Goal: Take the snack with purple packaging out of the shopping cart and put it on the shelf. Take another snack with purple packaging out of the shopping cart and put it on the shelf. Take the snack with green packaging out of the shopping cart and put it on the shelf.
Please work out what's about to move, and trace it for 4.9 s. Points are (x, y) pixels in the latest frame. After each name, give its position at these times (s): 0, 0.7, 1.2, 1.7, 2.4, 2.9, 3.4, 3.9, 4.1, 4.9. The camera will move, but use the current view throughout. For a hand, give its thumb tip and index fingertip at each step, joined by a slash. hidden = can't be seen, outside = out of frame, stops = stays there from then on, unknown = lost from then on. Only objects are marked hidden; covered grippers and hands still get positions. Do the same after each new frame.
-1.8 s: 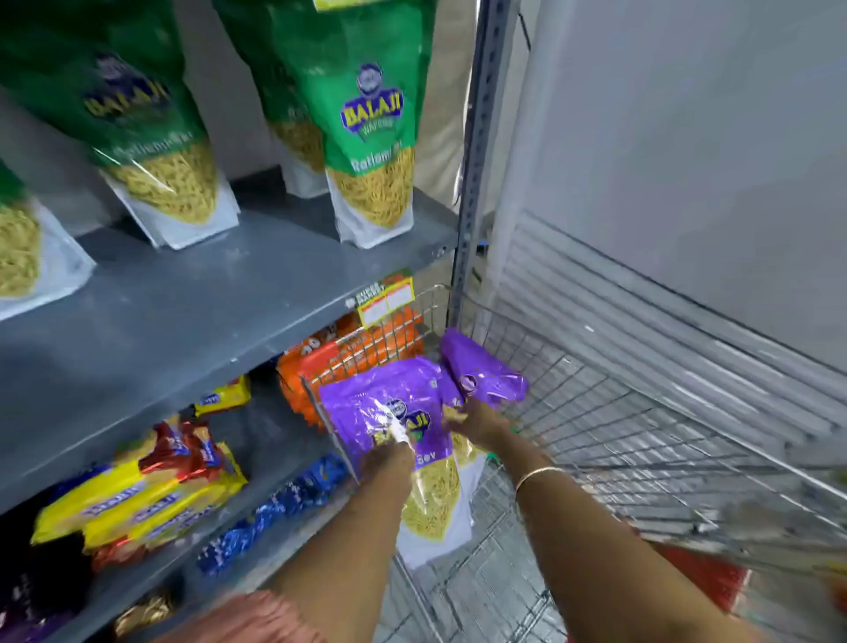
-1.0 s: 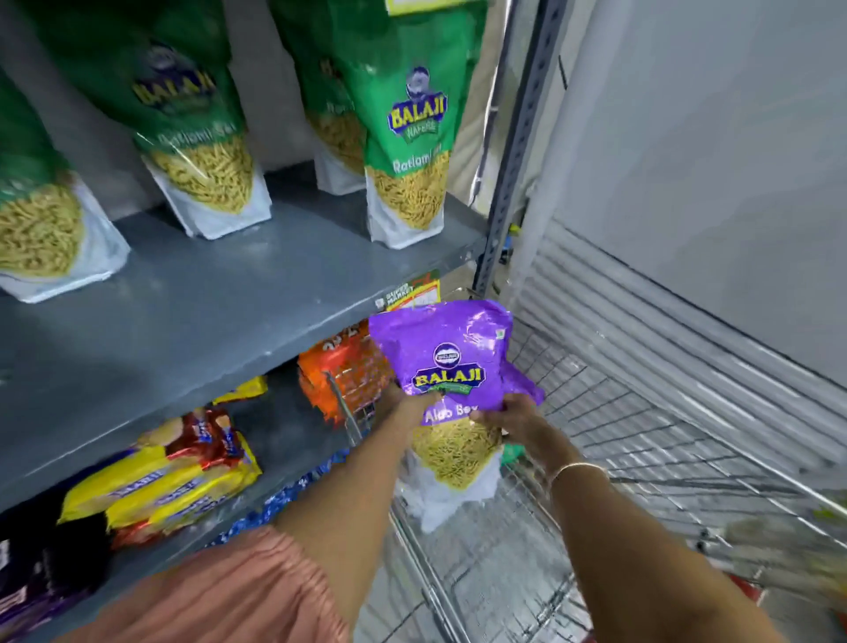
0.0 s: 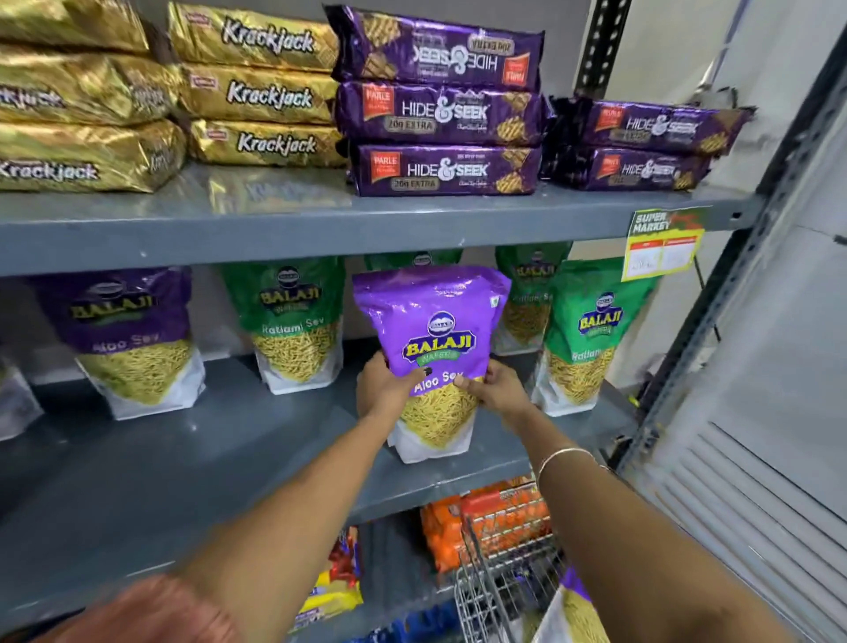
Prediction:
purple Balaji Aloo Sev pouch: (576, 613) (610, 621) (607, 621) (620, 536) (239, 426) (242, 408) (251, 399) stops
green Balaji Ratlami Sev pouch: outside outside outside outside outside outside outside outside outside (616, 595)
left hand: (430, 371)/(404, 357) (587, 609)/(549, 583) (589, 642)/(561, 623) (592, 556)/(554, 527) (254, 455)/(224, 438) (254, 445)/(215, 421) (453, 536)/(437, 496) (568, 619)/(549, 606) (560, 629)/(540, 638) (589, 564)/(576, 552)
right hand: (457, 388)/(460, 373) outside outside/(617, 641) (620, 569)/(624, 531) (280, 455)/(307, 400) (278, 441)/(313, 396) (501, 501)/(508, 516) outside outside (628, 586)/(625, 578)

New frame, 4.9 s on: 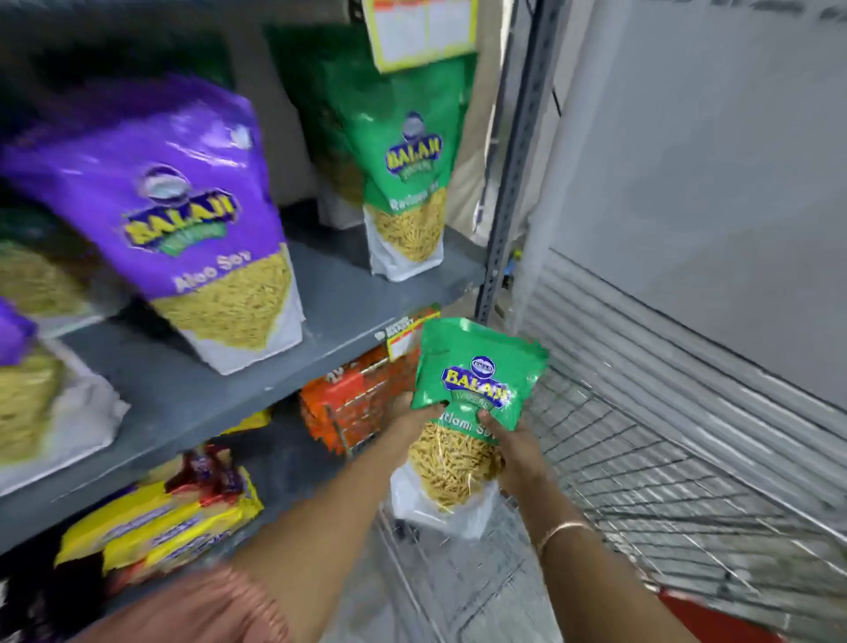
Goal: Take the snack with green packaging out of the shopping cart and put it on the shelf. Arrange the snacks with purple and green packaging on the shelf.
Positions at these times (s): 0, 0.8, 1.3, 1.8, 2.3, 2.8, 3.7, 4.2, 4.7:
purple Balaji Aloo Sev pouch: (192, 239) (192, 239) (192, 239) (192, 239) (192, 239) (192, 239) (245, 233) (226, 227) (226, 227)
purple Balaji Aloo Sev pouch: (33, 391) (33, 391) (33, 391) (33, 391) (6, 344) outside outside outside outside
green Balaji Ratlami Sev pouch: (463, 427) outside outside stops
left hand: (439, 409)/(432, 401) outside outside outside outside (53, 404)/outside (262, 320)/(224, 310) (43, 445)/outside (21, 419)/outside
right hand: (472, 416)/(474, 409) outside outside outside (50, 426)/(71, 351) (89, 323)/(159, 301) (282, 302)/(309, 266) (107, 413)/(132, 351) (59, 347)/(62, 311)

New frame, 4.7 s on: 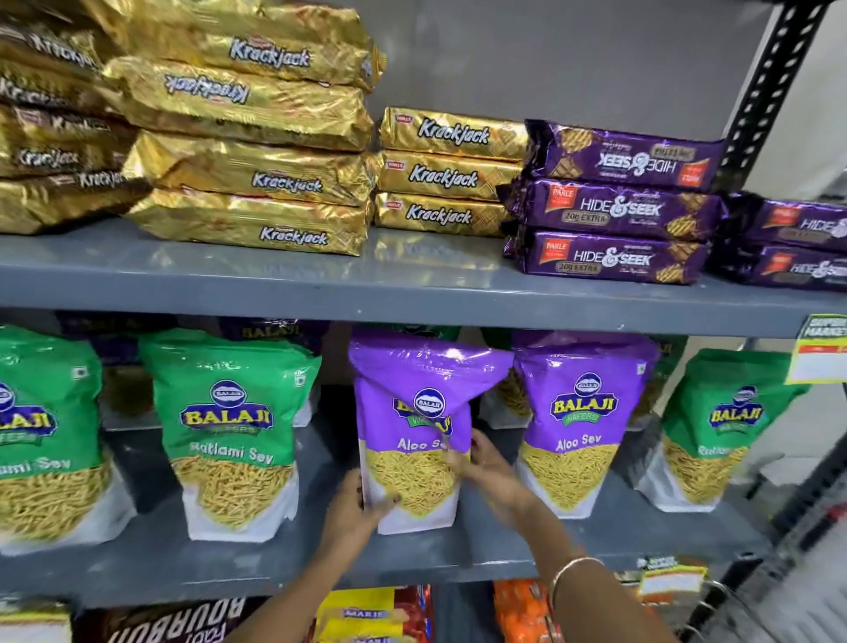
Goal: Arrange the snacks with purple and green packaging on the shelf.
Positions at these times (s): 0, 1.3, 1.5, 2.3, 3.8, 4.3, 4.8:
left hand: (392, 497)/(378, 473) (387, 516)/(377, 472) (400, 517)/(381, 477) (210, 539)/(174, 500) (447, 582)/(434, 514) (552, 508)/(521, 473) (563, 513)/(526, 472)
right hand: (443, 463)/(445, 436) (457, 510)/(450, 466) (456, 518)/(460, 475) (255, 535)/(298, 481) (496, 438)/(514, 440) (583, 500)/(592, 472) (593, 493)/(613, 472)

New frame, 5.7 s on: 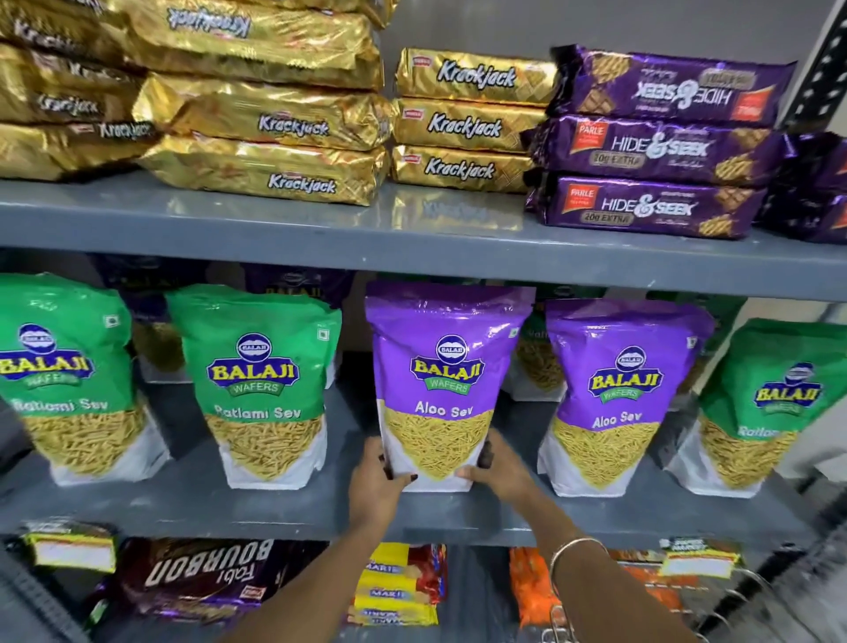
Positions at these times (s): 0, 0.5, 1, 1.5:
left hand: (414, 476)/(388, 452) (480, 501)/(457, 447) (582, 467)/(549, 445) (533, 438)/(548, 444)
right hand: (457, 479)/(466, 440) (562, 437)/(603, 438) (598, 470)/(617, 447) (600, 313)/(599, 298)

